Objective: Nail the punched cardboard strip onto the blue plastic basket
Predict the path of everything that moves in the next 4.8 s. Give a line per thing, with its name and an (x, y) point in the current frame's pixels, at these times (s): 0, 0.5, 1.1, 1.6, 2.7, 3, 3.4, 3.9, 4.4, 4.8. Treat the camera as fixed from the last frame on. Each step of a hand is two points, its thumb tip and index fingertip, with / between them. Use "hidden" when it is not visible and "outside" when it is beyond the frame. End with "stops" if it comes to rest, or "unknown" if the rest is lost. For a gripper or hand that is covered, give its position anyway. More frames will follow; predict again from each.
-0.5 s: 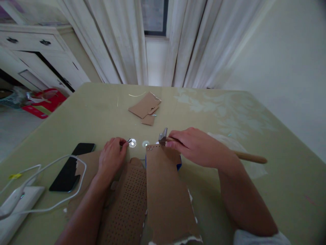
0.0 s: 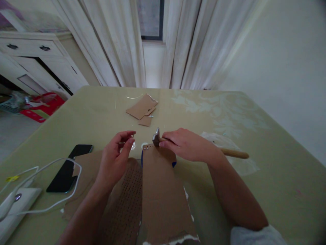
cardboard strip with punched end: (164, 193) (164, 193) (164, 193) (164, 193) (164, 193) (164, 193) (164, 193) (172, 195) (168, 189) (168, 188)
small steel nail: (127, 141) (150, 144) (150, 145) (151, 145) (151, 146) (152, 147) (151, 147) (152, 150) (150, 146) (146, 143)
left hand: (133, 138)/(133, 135) (147, 144)/(146, 144) (148, 146)/(149, 145) (148, 147)/(150, 145) (149, 148)/(151, 148) (148, 149)/(150, 151) (148, 149)/(150, 150) (149, 150)/(152, 152) (147, 148)/(150, 148) (143, 143)/(145, 143)
right hand: (160, 143)/(167, 148) (160, 142)/(167, 148) (160, 142)/(167, 148) (160, 142)/(167, 148) (157, 139)/(161, 144) (155, 145)/(161, 148) (155, 142)/(161, 147) (154, 146)/(163, 151) (165, 135)/(168, 139) (162, 144)/(170, 139)

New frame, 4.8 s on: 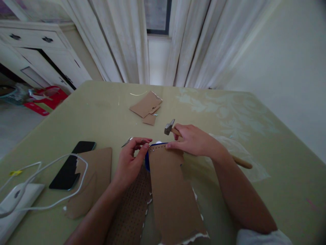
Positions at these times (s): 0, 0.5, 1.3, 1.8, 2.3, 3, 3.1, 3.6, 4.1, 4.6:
hammer with wooden handle: (204, 143) (198, 142) (195, 144) (197, 142) (201, 152) (189, 142) (186, 147) (190, 152) (197, 164) (195, 155)
cardboard strip with punched end: (173, 192) (173, 191) (174, 188) (174, 189) (174, 192) (175, 191) (177, 192) (178, 204) (169, 206) (171, 202)
blue plastic basket: (164, 160) (163, 160) (164, 158) (163, 159) (163, 159) (163, 159) (164, 160) (166, 165) (168, 171) (169, 168)
small steel nail: (150, 143) (150, 143) (154, 147) (154, 147) (155, 149) (155, 146) (156, 146) (163, 151) (164, 150) (164, 148)
left hand: (147, 143)/(148, 143) (148, 142)/(147, 143) (151, 148)/(154, 147) (152, 150)/(156, 148) (151, 151)/(156, 150) (153, 150)/(157, 148) (154, 151)/(159, 149) (160, 154)/(164, 156) (161, 151)/(164, 157) (160, 150)/(164, 152)
right hand: (166, 145)/(175, 140) (166, 145)/(174, 140) (164, 143)/(173, 140) (166, 137)/(168, 139) (161, 146)/(164, 150) (166, 146)/(172, 140) (167, 151)/(173, 144) (172, 149)/(181, 152) (176, 150)/(179, 148) (176, 144)/(179, 150)

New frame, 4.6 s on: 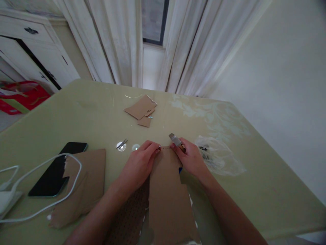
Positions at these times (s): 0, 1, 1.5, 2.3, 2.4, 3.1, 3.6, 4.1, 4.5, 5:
hammer with wooden handle: (188, 154) (210, 150) (206, 155) (208, 161) (209, 160) (204, 158) (201, 155) (193, 157) (203, 152) (211, 148)
left hand: (156, 150)/(160, 152) (156, 151)/(161, 151) (157, 152)/(161, 153) (161, 159)/(158, 148) (160, 159)/(158, 148) (160, 159)/(159, 150) (160, 159)/(158, 148) (160, 158)/(160, 150) (158, 158)/(157, 148) (139, 142)/(136, 138)
right hand: (171, 144)/(174, 150) (171, 138)/(171, 145) (168, 142)/(169, 149) (168, 150)/(170, 155) (168, 151)/(170, 156) (163, 150)/(166, 156) (163, 148)/(162, 152) (157, 152)/(161, 156) (167, 146)/(166, 151) (177, 137)/(176, 143)

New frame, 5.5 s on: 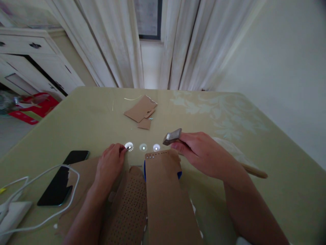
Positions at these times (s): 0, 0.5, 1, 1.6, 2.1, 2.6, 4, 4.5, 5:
hammer with wooden handle: (213, 153) (216, 155) (210, 157) (211, 159) (211, 160) (212, 161) (210, 156) (209, 152) (209, 160)
small steel nail: (126, 149) (147, 150) (154, 151) (155, 152) (155, 152) stops
left hand: (123, 149)/(124, 152) (145, 149)/(147, 148) (151, 152)/(151, 151) (152, 153)/(152, 152) (152, 153)/(153, 152) (152, 153)/(154, 153) (152, 152)/(154, 152) (153, 154)/(157, 154) (154, 155)/(157, 156)
right hand: (173, 143)/(175, 150) (173, 145)/(175, 151) (166, 151)/(172, 154) (166, 152)/(172, 156) (166, 153)/(171, 156) (166, 153)/(171, 157) (169, 150)/(172, 156) (172, 141)/(168, 141) (169, 147)/(167, 150)

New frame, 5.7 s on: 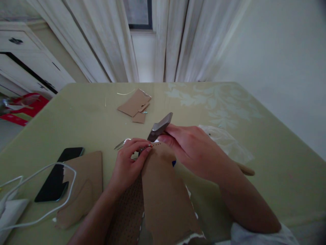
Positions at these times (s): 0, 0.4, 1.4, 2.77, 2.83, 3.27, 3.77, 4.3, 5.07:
hammer with wooden handle: (201, 147) (197, 146) (195, 149) (191, 150) (193, 150) (202, 139) (217, 149) (237, 163) (252, 162)
left hand: (148, 148)/(151, 147) (149, 147)/(152, 147) (155, 156)/(152, 145) (155, 156)/(153, 147) (156, 156)/(153, 145) (155, 154)/(152, 143) (159, 158)/(154, 145) (119, 145)/(118, 148) (126, 147)/(128, 148)
right hand: (159, 136)/(161, 141) (155, 139)/(158, 143) (155, 144)/(157, 149) (151, 146)/(153, 150) (153, 145)/(155, 148) (165, 135)/(167, 144) unknown

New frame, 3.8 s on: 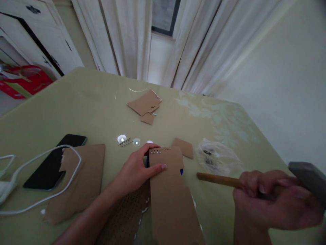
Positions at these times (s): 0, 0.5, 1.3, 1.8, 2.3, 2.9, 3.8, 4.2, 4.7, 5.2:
hammer with wooden handle: (234, 170) (254, 187) (265, 189) (249, 168) (255, 164) (250, 166) stops
small steel nail: hidden hidden (134, 144) (130, 137) (163, 148) stops
left hand: (166, 165)/(160, 149) (123, 142)/(121, 145) (129, 145)/(130, 147) (135, 135)/(136, 133) (162, 147)/(162, 149) stops

